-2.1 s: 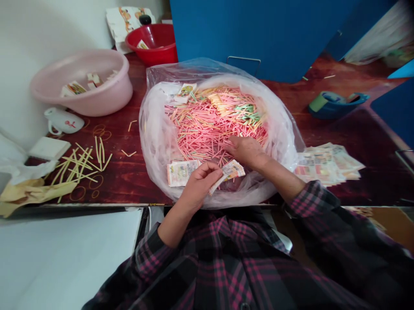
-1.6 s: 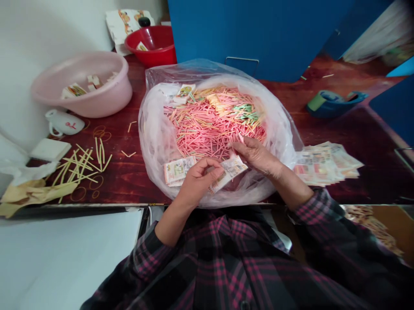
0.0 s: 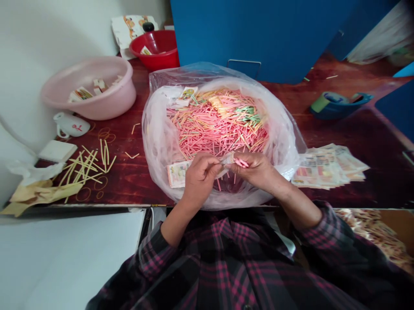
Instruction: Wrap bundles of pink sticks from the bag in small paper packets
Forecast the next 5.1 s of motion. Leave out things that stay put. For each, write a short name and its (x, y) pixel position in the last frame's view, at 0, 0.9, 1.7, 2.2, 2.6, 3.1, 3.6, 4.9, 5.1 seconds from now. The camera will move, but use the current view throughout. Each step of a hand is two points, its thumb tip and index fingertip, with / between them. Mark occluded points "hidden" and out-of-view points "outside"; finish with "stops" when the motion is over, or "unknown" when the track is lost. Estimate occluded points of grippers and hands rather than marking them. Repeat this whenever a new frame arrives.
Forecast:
small printed paper packet: (224, 164) (232, 167) (234, 172) (232, 170) (234, 169) (235, 165) (235, 164) (235, 169) (236, 170)
bundle of pink sticks: (241, 162) (278, 139) (269, 147) (261, 144) (259, 147) (256, 151) (254, 161) (275, 141) (267, 146)
left hand: (221, 164)/(221, 167) (230, 166)/(223, 167) (234, 168)/(227, 170) (231, 166)/(224, 169) (232, 165)/(226, 169) (234, 162)/(227, 166) (232, 161)/(229, 164) (236, 165)/(230, 168) (236, 165)/(230, 168)
right hand: (221, 167)/(226, 172) (288, 116)/(242, 120) (277, 126)/(251, 136) (259, 123)/(241, 132) unknown

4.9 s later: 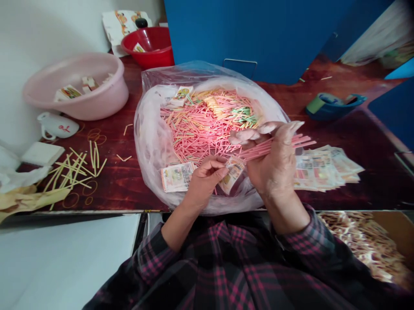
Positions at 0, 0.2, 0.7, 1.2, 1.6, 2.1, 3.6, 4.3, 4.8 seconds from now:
small printed paper packet: (231, 175) (232, 176) (229, 172) (225, 163) (226, 162) (268, 161) (308, 175) stops
small printed paper packet: hidden hidden hidden hidden hidden hidden (210, 172) (211, 181) (194, 183)
bundle of pink sticks: (272, 146) (264, 151) (231, 167) (224, 167) (224, 168) (269, 166) hidden hidden hidden
right hand: (292, 115)/(251, 130) (273, 122)/(245, 137) (230, 149)/(220, 140) (226, 158)/(226, 142) (225, 160)/(225, 158) (272, 154)/(269, 155) (216, 176)/(212, 172) (212, 170)/(219, 183) (183, 162)/(184, 162)

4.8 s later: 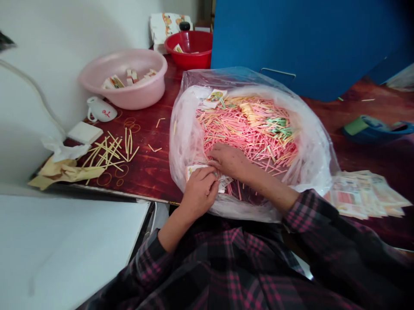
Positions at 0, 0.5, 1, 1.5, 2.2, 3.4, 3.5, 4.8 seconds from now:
small printed paper packet: (221, 182) (219, 178) (221, 182) (222, 184) (221, 184) (243, 151) (236, 143) (261, 170)
bundle of pink sticks: hidden hidden hidden hidden (214, 156) (253, 158) (252, 148) (279, 153)
left hand: (218, 179)/(219, 185) (214, 181)/(215, 187) (215, 182)/(217, 184) (215, 183)/(217, 186) (214, 182)/(215, 187) (237, 150)/(234, 154) (229, 145)/(228, 149) (259, 169)/(248, 171)
right hand: (210, 160)/(210, 160) (216, 154)/(214, 157) (221, 162)/(222, 155) (219, 157)/(217, 157) (221, 159)/(219, 160) (242, 159)/(243, 166) (248, 154)/(251, 162) (281, 148)/(269, 154)

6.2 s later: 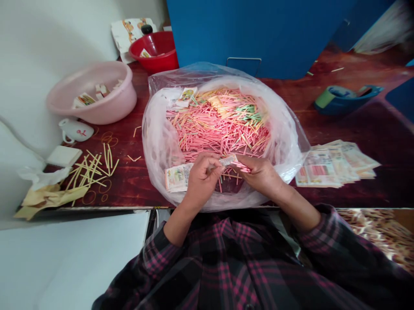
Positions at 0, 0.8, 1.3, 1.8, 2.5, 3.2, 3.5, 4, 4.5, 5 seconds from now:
small printed paper packet: (226, 162) (234, 170) (230, 166) (226, 164) (315, 165) (319, 169) stops
small printed paper packet: hidden hidden hidden hidden hidden (190, 169) (209, 167) (224, 180) (235, 198) (236, 202)
bundle of pink sticks: (243, 167) (264, 142) (232, 164) (226, 169) (317, 165) hidden hidden hidden hidden hidden
left hand: (226, 167)/(223, 169) (232, 166)/(222, 167) (229, 164)/(222, 167) (230, 164)/(219, 156) (184, 171)/(185, 167) (186, 169)/(189, 170) (208, 170)/(201, 153) (222, 178)/(223, 174) (229, 194)/(230, 198) (230, 197)/(231, 201)
right hand: (228, 168)/(231, 171) (261, 127)/(239, 138) (233, 142)/(225, 131) (230, 157)/(229, 149) (329, 152)/(324, 143) (213, 164)/(212, 173) (212, 164)/(212, 170) (225, 173)/(237, 186) (230, 154)/(231, 155) (221, 173)/(227, 162)

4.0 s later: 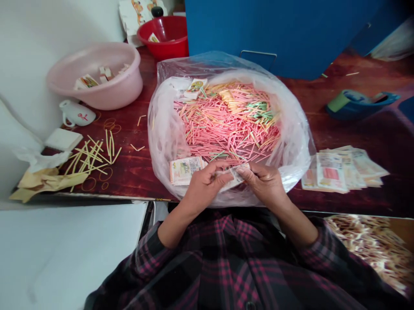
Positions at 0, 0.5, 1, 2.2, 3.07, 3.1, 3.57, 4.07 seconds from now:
small printed paper packet: (232, 177) (239, 196) (241, 199) (238, 177) (245, 179) (246, 179) (245, 182) (236, 173)
bundle of pink sticks: hidden hidden hidden (234, 151) (245, 137) (244, 138) (245, 141) (257, 137)
left hand: (230, 174)/(230, 170) (233, 191)/(234, 195) (235, 194)/(235, 198) (236, 171)/(233, 177) (241, 177)/(238, 181) (242, 177)/(238, 182) (244, 178)/(239, 182) (230, 172)/(228, 174)
right hand: (234, 169)/(244, 184) (236, 150)/(237, 152) (226, 170)/(232, 158) (231, 159)/(233, 165) (240, 137)/(236, 141) (239, 138)/(236, 142) (237, 144)/(232, 147) (241, 135)/(241, 145)

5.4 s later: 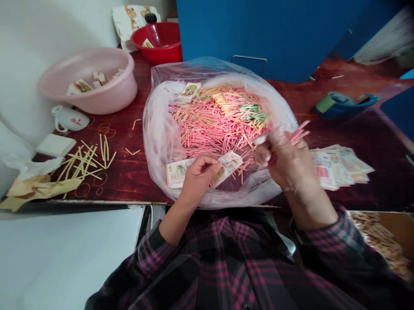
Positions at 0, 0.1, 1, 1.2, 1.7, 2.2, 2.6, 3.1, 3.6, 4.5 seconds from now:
small printed paper packet: (226, 168) (230, 170) (231, 173) (232, 173) (232, 175) (228, 167) (226, 164) (302, 168) (320, 166) (319, 173)
bundle of pink sticks: (288, 140) (286, 138) (265, 152) (265, 157) (255, 157) (230, 166) (225, 166) (291, 168) hidden hidden
left hand: (223, 165)/(217, 167) (227, 166)/(219, 168) (229, 167)/(223, 169) (230, 168)/(223, 170) (232, 168)/(224, 170) (227, 162)/(220, 165) (230, 167)/(221, 155) (199, 169)/(199, 160) (186, 168)/(186, 170) (211, 173)/(206, 161)
right hand: (269, 126)/(254, 144) (302, 106)/(271, 138) (269, 135)/(232, 146) (265, 140)/(243, 153) (248, 137)/(229, 157) (247, 143)/(234, 133) (227, 159)/(226, 160) (295, 159)/(291, 168) (327, 156)/(328, 145) (217, 171)/(218, 171)

